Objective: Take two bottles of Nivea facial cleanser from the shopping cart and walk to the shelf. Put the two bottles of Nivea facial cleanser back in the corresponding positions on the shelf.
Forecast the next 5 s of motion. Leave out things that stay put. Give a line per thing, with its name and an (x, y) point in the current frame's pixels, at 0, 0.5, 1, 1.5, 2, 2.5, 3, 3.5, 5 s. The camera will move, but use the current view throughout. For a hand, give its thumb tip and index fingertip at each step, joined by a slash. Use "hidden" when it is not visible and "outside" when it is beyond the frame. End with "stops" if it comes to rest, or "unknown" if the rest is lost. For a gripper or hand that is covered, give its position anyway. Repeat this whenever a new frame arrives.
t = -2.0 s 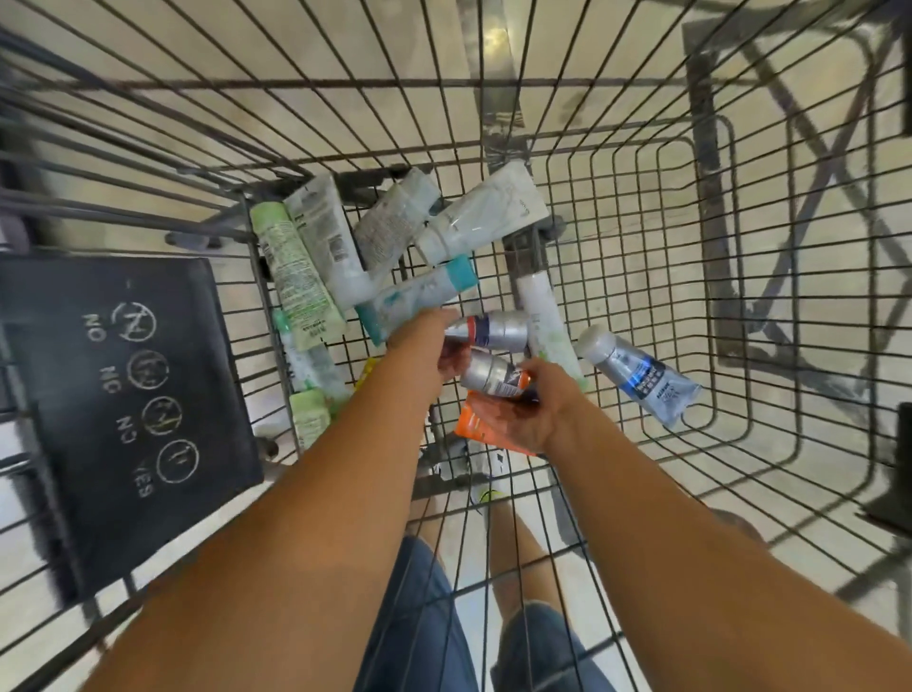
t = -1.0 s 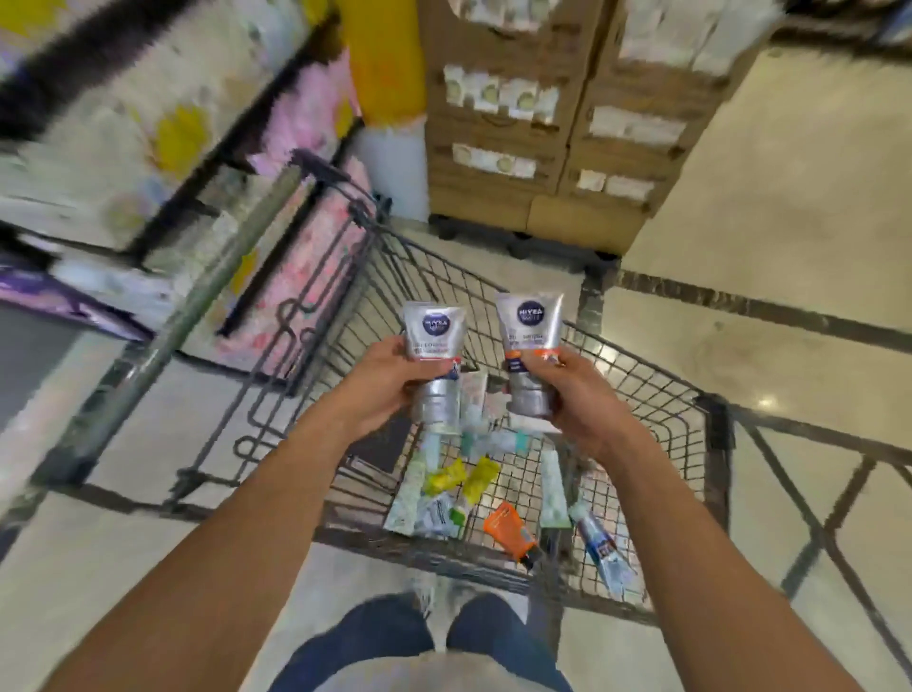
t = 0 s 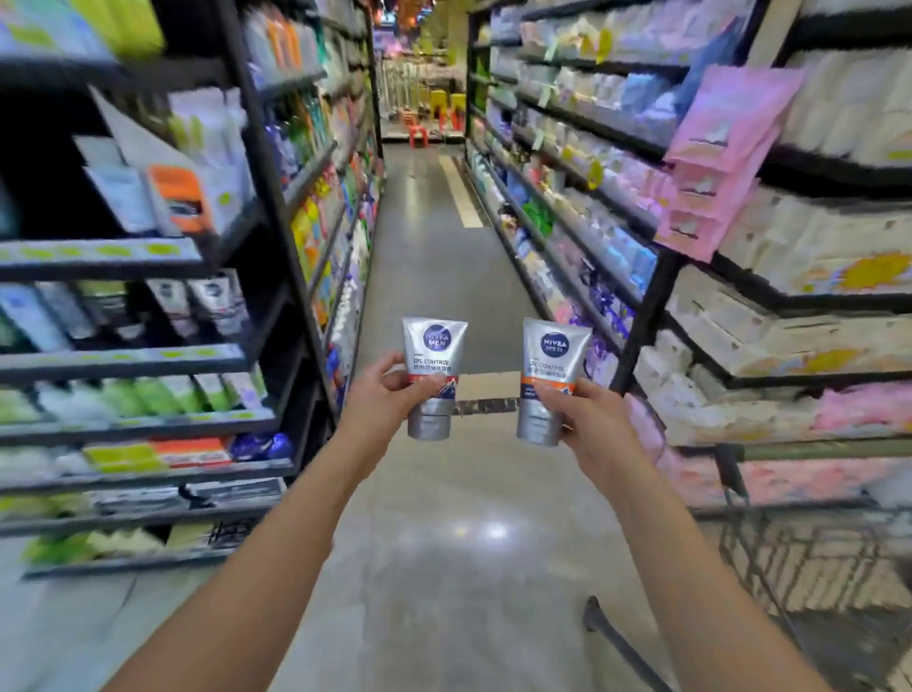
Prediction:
silver Nivea Men tube: (432, 377) (136, 379) (86, 340) (97, 343) (63, 357) (58, 360) (52, 355) (95, 328) (207, 318)
silver Nivea Men tube with orange stripe: (549, 380) (245, 352) (166, 319) (145, 315) (115, 304) (137, 316) stops
left hand: (442, 387)/(428, 367) (155, 379)/(135, 367) (99, 342)/(81, 333) (112, 351)/(99, 340) (76, 370)/(70, 354) (68, 371)/(67, 353) (64, 366)/(61, 348) (110, 338)/(101, 318) (201, 328)/(202, 319)
right hand: (535, 392)/(532, 381) (257, 366)/(265, 355) (168, 334)/(181, 328) (153, 332)/(168, 318) (133, 323)/(147, 309) (150, 335)/(168, 321) (149, 333)/(171, 322) (193, 349)/(209, 330) (221, 394)/(223, 336)

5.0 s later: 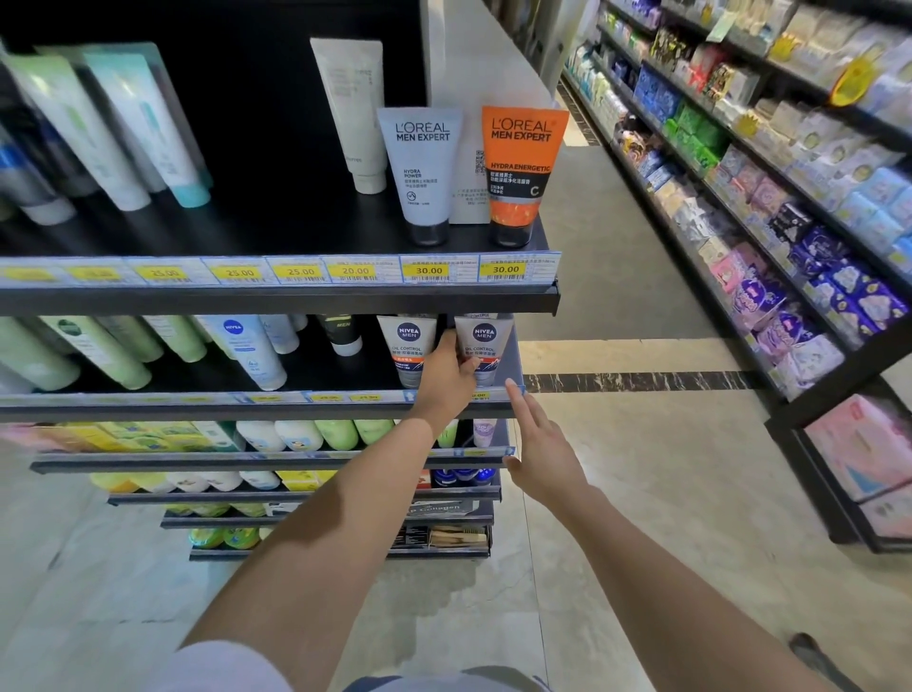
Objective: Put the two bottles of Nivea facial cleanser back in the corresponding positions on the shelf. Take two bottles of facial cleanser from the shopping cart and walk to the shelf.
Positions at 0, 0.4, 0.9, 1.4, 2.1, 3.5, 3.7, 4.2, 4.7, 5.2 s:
left hand: (472, 360)/(468, 343) (464, 391)/(457, 362) (524, 443)/(522, 414) outside outside outside outside outside outside outside
right hand: (506, 459)/(512, 377) (503, 458)/(510, 378) (647, 471)/(669, 432) outside unknown

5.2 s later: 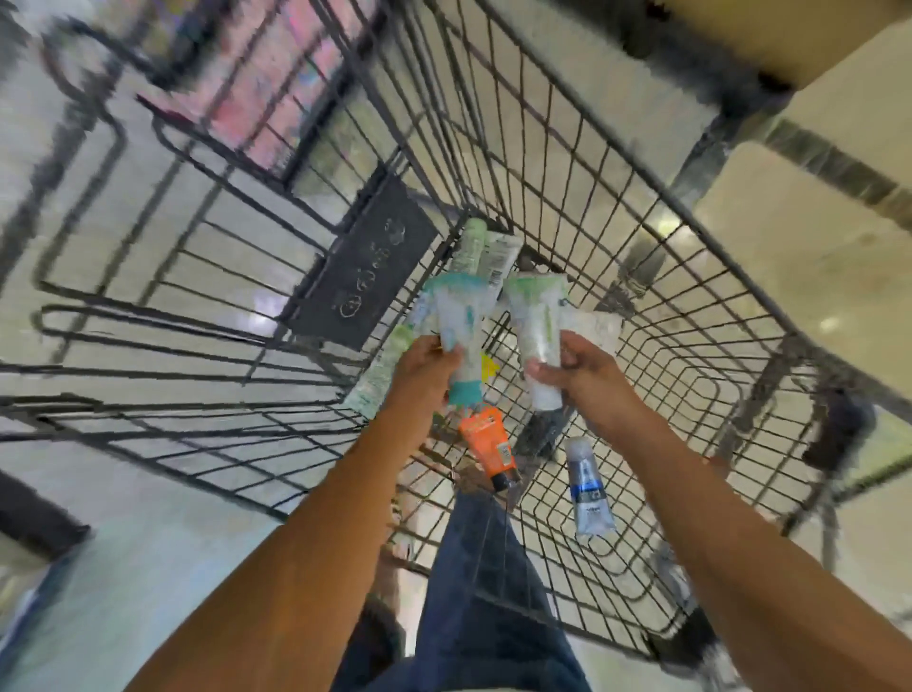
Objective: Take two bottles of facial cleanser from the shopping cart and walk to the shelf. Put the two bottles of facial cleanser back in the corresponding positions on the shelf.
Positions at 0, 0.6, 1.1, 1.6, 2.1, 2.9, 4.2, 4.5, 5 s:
white and teal cleanser tube: (460, 338) outside hidden hidden hidden hidden hidden hidden hidden
white and green cleanser tube: (540, 340) outside hidden hidden hidden hidden hidden hidden hidden
left hand: (462, 350)/(464, 343) outside unknown
right hand: (520, 366)/(530, 337) outside unknown

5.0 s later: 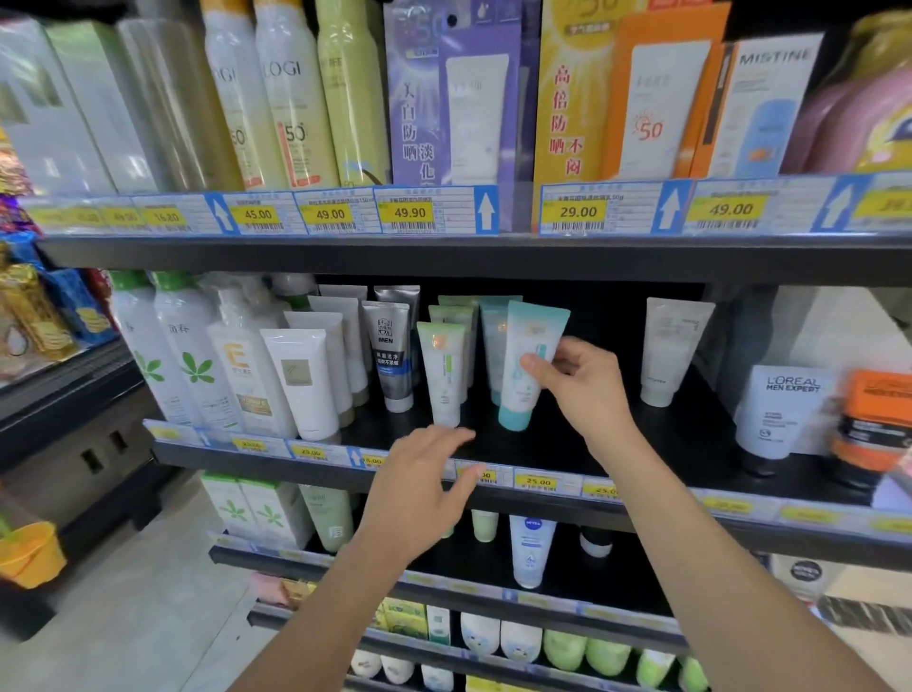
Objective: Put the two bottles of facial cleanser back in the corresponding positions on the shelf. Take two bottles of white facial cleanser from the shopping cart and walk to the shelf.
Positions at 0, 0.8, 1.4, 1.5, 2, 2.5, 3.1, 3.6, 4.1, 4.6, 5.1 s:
white and teal cleanser tube: (529, 365) (500, 375) (503, 381) (503, 381) (503, 381) hidden hidden hidden hidden hidden hidden
left hand: (480, 463)/(473, 431) (476, 500)/(456, 454) (454, 501)/(466, 440) (477, 513)/(490, 454) outside unknown
right hand: (527, 358)/(528, 344) (496, 383)/(505, 363) (610, 456)/(633, 431) (690, 529)/(717, 495) outside unknown

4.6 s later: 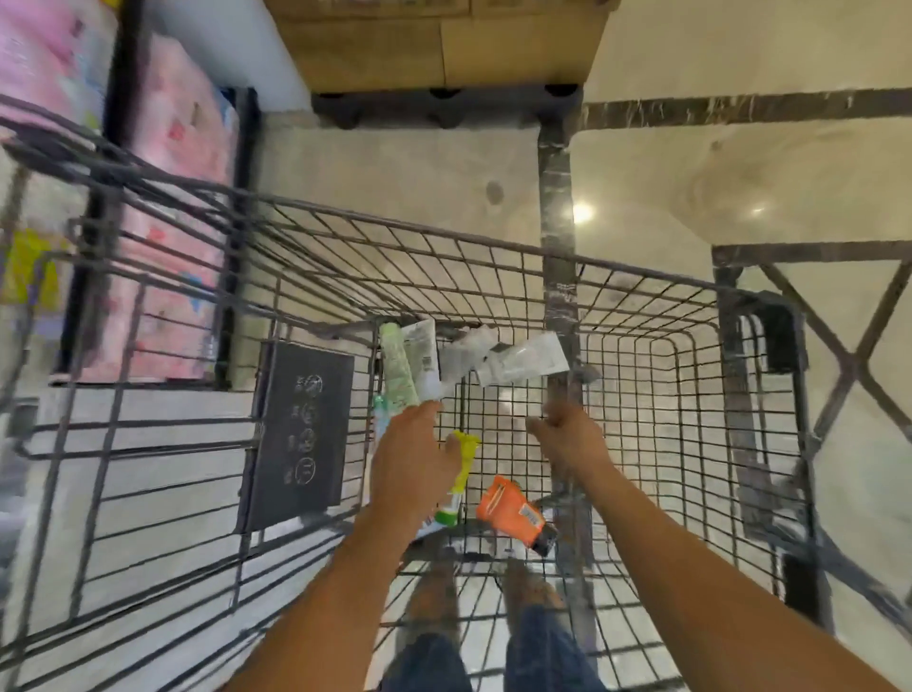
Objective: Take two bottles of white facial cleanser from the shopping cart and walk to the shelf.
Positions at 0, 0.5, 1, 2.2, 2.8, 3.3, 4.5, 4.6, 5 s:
white cleanser tube: (465, 354) (465, 354) (480, 348) (401, 362) outside hidden hidden hidden hidden
white cleanser tube: (523, 360) (523, 360) (531, 375) (530, 352) (179, 159) hidden hidden hidden hidden
left hand: (454, 434)/(441, 406) (468, 342)/(475, 353) (466, 347)/(472, 351) (394, 371)/(419, 361) outside unknown
right hand: (527, 420)/(539, 414) (512, 346)/(512, 370) (515, 362)/(530, 372) (504, 353)/(548, 343) (127, 211)/(313, 60) unknown

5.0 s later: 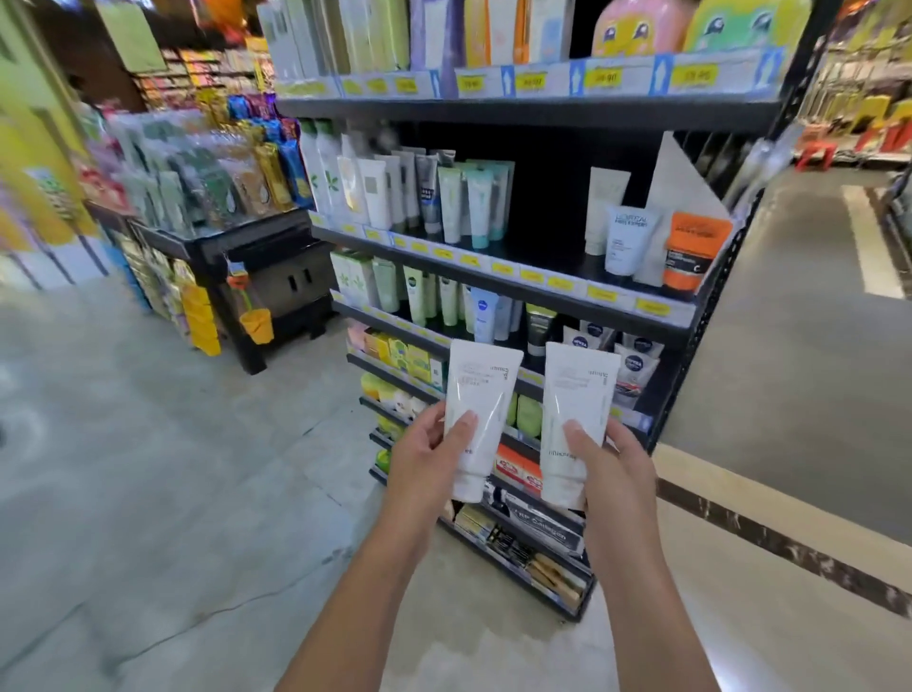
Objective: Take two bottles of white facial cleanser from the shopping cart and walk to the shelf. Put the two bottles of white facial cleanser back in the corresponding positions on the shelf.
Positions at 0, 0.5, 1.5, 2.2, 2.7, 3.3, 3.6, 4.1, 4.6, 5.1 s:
white cleanser tube: (477, 418) (446, 317) (475, 200) (513, 208) (521, 211) (552, 218) (566, 224) (571, 228) (575, 229) (562, 221)
white cleanser tube: (574, 422) (524, 332) (548, 197) (583, 212) (585, 214) (595, 190) stops
left hand: (470, 415)/(471, 398) (446, 318)/(447, 309) (477, 210)/(481, 195) (514, 218)/(519, 205) (522, 223)/(525, 211) (551, 228)/(555, 209) (567, 234)/(569, 218) (566, 250)/(573, 229) (567, 252)/(575, 232) (533, 247)/(541, 232)
right hand: (570, 423)/(584, 400) (525, 334)/(541, 321) (543, 207)/(564, 198) (582, 234)/(596, 214) (582, 236)/(602, 219) (588, 270)/(600, 279) (599, 300)/(618, 294) (602, 303)/(617, 295) (601, 302)/(617, 294) (600, 312)/(626, 288)

